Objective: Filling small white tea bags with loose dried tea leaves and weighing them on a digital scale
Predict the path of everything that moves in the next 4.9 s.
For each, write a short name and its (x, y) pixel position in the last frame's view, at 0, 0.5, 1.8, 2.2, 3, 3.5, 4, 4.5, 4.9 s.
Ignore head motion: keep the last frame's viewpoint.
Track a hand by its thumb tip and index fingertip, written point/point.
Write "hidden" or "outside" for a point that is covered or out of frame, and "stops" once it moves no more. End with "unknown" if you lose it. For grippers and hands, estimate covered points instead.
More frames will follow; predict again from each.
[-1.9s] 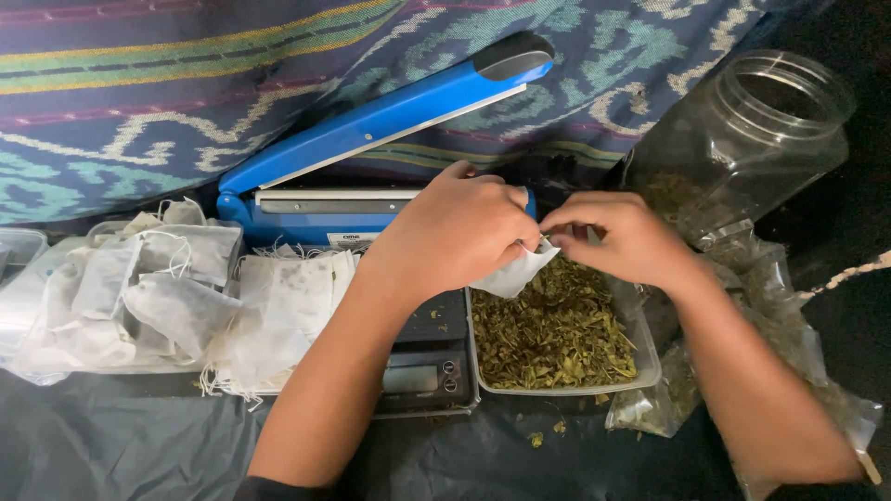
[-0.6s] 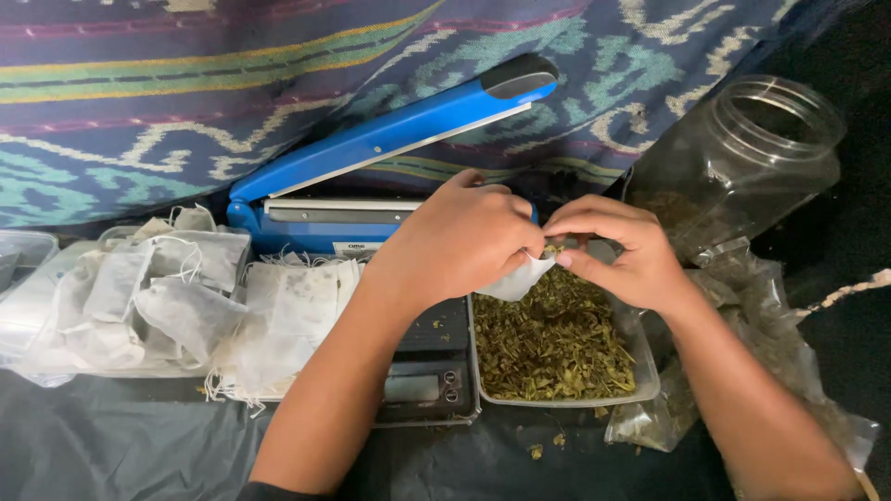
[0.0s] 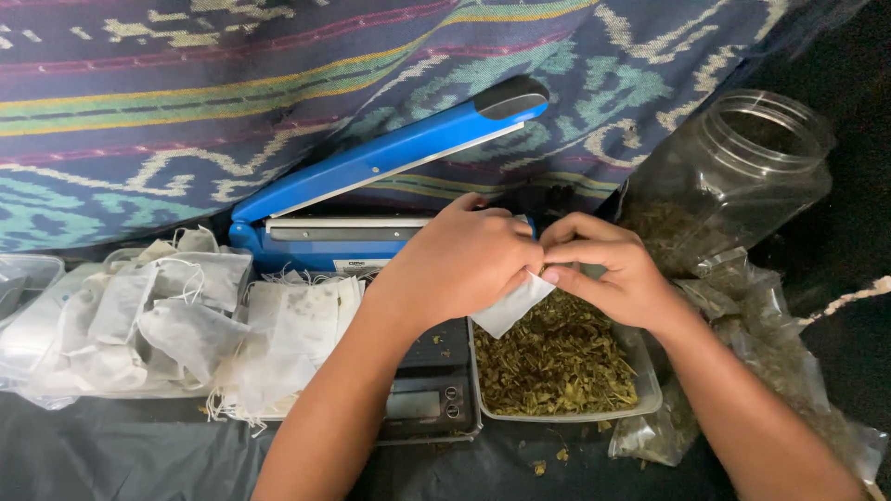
small white drawstring tea bag: (512, 302) (512, 299) (519, 287) (540, 274) (535, 303) (538, 310) (523, 311) (542, 300) (539, 307)
left hand: (523, 269)/(514, 276) (529, 272)/(522, 275) (520, 257)/(511, 260) (509, 241)/(529, 230) (527, 256)/(511, 276) (516, 246)/(512, 241) (540, 264)/(530, 272) (530, 238)/(528, 238) (510, 243)/(529, 215)
right hand: (543, 268)/(533, 260) (534, 286)/(528, 279) (554, 269)/(552, 241) (566, 254)/(571, 254) (536, 284)/(532, 278) (544, 287)/(528, 284) (541, 281)/(546, 285) stops

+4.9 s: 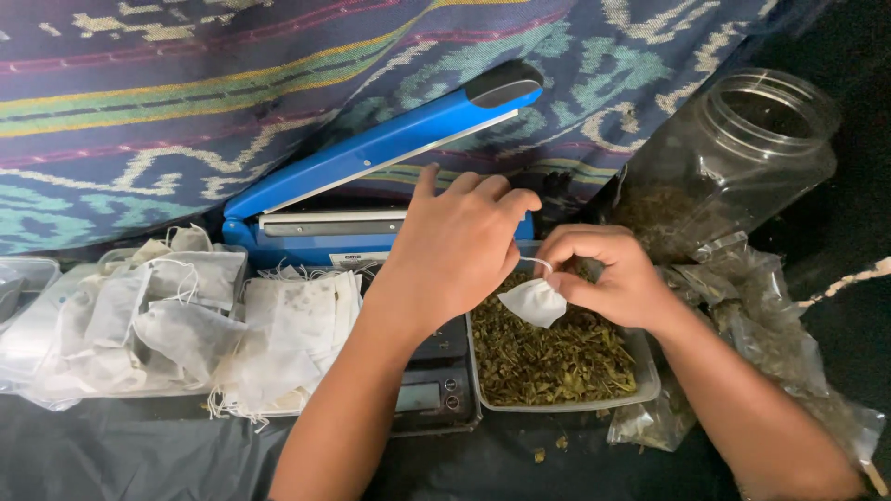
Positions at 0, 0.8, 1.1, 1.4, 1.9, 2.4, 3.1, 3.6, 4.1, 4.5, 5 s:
small white drawstring tea bag: (535, 301) (560, 291) (540, 284) (524, 234) (525, 228) (544, 251) (566, 285) (564, 295) (555, 280) (520, 243) (306, 207)
left hand: (505, 237)/(523, 208) (547, 264)/(543, 269) (526, 260)/(518, 273) (506, 220)/(501, 240) (512, 214)/(501, 231) (552, 222)/(558, 224) (576, 235)/(564, 245) (521, 197)/(523, 208) (565, 246)/(562, 254) (515, 206)/(512, 211) (283, 175)/(295, 184)
right hand: (543, 273)/(543, 280) (590, 237)/(592, 240) (667, 215)/(656, 224) (654, 226)/(651, 240) (559, 267)/(588, 252) (547, 267)/(553, 224) (579, 255)/(573, 252) (571, 246)/(580, 265) (583, 247)/(579, 251) (550, 262)/(548, 241) (525, 295)/(510, 268)

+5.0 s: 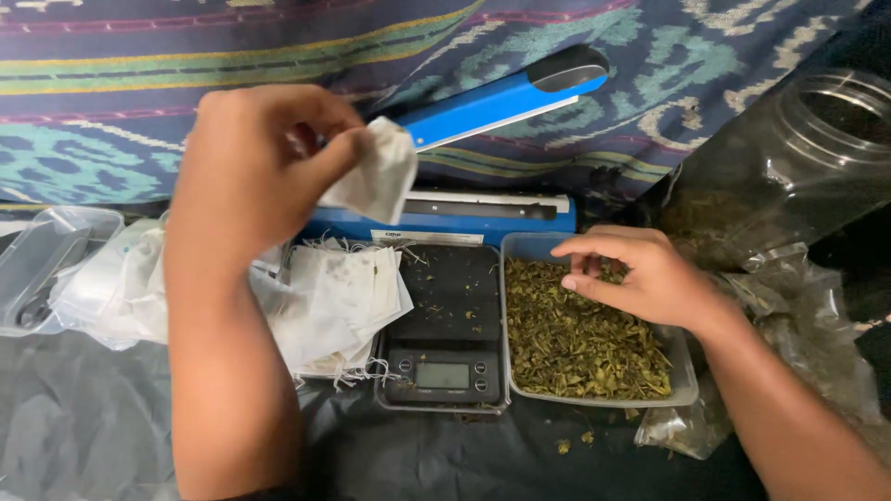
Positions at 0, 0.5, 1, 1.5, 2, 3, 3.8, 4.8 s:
small white drawstring tea bag: (373, 173) (199, 229) (199, 228) hidden hidden hidden (217, 249) (217, 249)
small white drawstring tea bag: (344, 291) (344, 291) (344, 291) (344, 291) (344, 291) (395, 290) (553, 296) (588, 259)
left hand: (352, 141)/(362, 150) (169, 185)/(177, 206) (174, 198)/(177, 206) (297, 210)/(277, 160) (304, 239)/(296, 190) (387, 236)/(366, 254) (573, 248)/(544, 265) (576, 223)/(586, 219)
right hand: (569, 285)/(555, 256) (562, 297)/(542, 270) (562, 295)/(543, 274) (565, 302)/(544, 276) (566, 306)/(545, 282) (592, 299)/(568, 271) (594, 277)/(596, 270) (625, 233)/(632, 235)

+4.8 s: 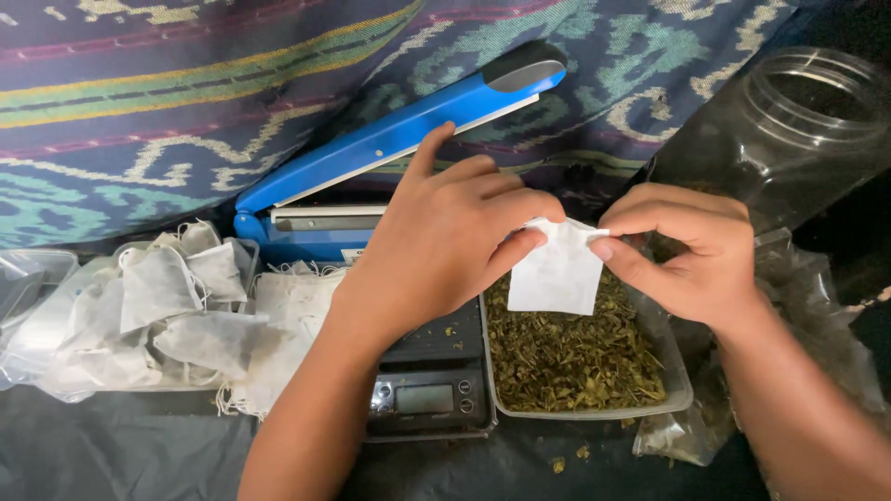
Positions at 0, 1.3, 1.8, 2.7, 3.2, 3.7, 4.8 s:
small white drawstring tea bag: (557, 267) (537, 290) (549, 306) (539, 281) (540, 302) (537, 304) (523, 310)
left hand: (540, 230)/(550, 225) (556, 265)/(564, 252) (550, 280)/(549, 259) (541, 253)/(532, 274) (546, 260)/(538, 267) (556, 264)/(541, 273) (539, 266)/(531, 279)
right hand: (595, 236)/(603, 237) (577, 270)/(584, 268) (585, 273)/(591, 268) (565, 294)/(551, 282) (570, 270)/(558, 266) (565, 286)/(548, 276) (565, 318)/(546, 296)

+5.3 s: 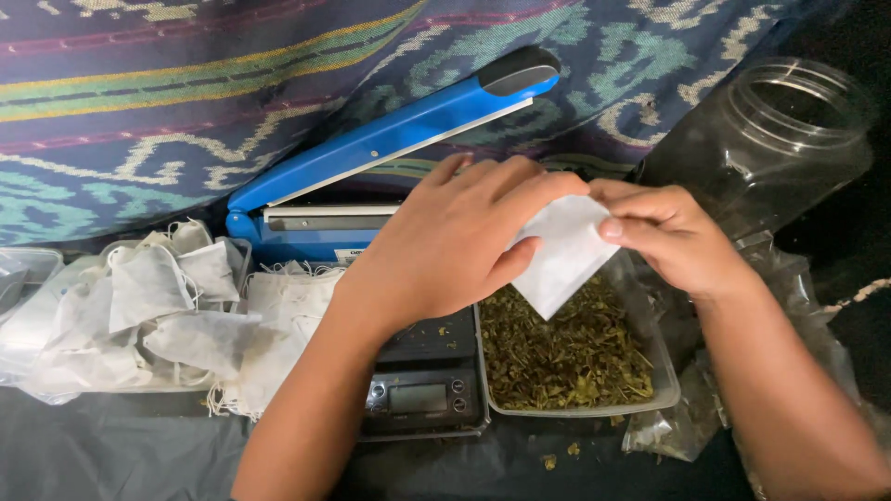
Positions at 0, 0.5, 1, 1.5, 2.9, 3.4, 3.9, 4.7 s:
small white drawstring tea bag: (562, 255) (565, 205) (556, 242) (548, 249) (548, 260) (553, 254) (547, 258) (530, 208)
left hand: (528, 238)/(575, 193) (530, 197)/(523, 200) (549, 242)/(531, 234) (539, 210)/(524, 227) (541, 252)/(530, 250) (540, 249)/(542, 251) (547, 234)/(540, 246) (529, 185)/(543, 163)
right hand: (602, 229)/(587, 242) (622, 191)/(581, 212) (579, 238)/(579, 234) (582, 228)/(589, 233) (576, 239)/(587, 247) (576, 241)/(584, 247) (574, 238)/(581, 246) (552, 264)/(546, 238)

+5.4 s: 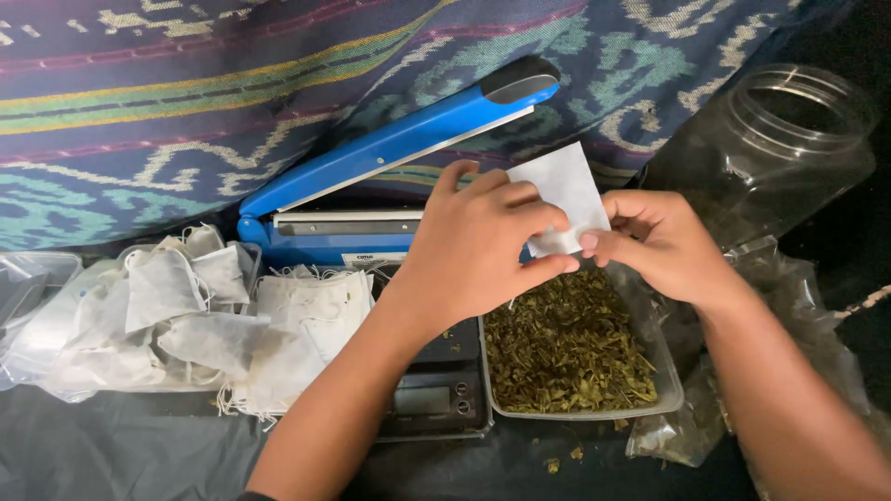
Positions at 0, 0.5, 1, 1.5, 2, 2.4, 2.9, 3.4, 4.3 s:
small white drawstring tea bag: (561, 199) (577, 198) (562, 204) (559, 249) (557, 245) (517, 234) (526, 245) (552, 271) (538, 217)
left hand: (570, 264)/(555, 234) (560, 244)/(550, 248) (564, 249)/(549, 250) (564, 251)/(558, 214) (545, 270)/(577, 211) (505, 256)/(530, 207) (512, 267)/(535, 226) (548, 293)/(565, 248) (542, 241)/(559, 177)
right hand: (583, 241)/(587, 248) (583, 242)/(583, 248) (573, 247)/(578, 255) (580, 247)/(610, 267) (597, 239)/(604, 268) (547, 318)/(536, 296) (543, 310)/(533, 305) (593, 259)/(586, 245) (582, 280)/(563, 259)

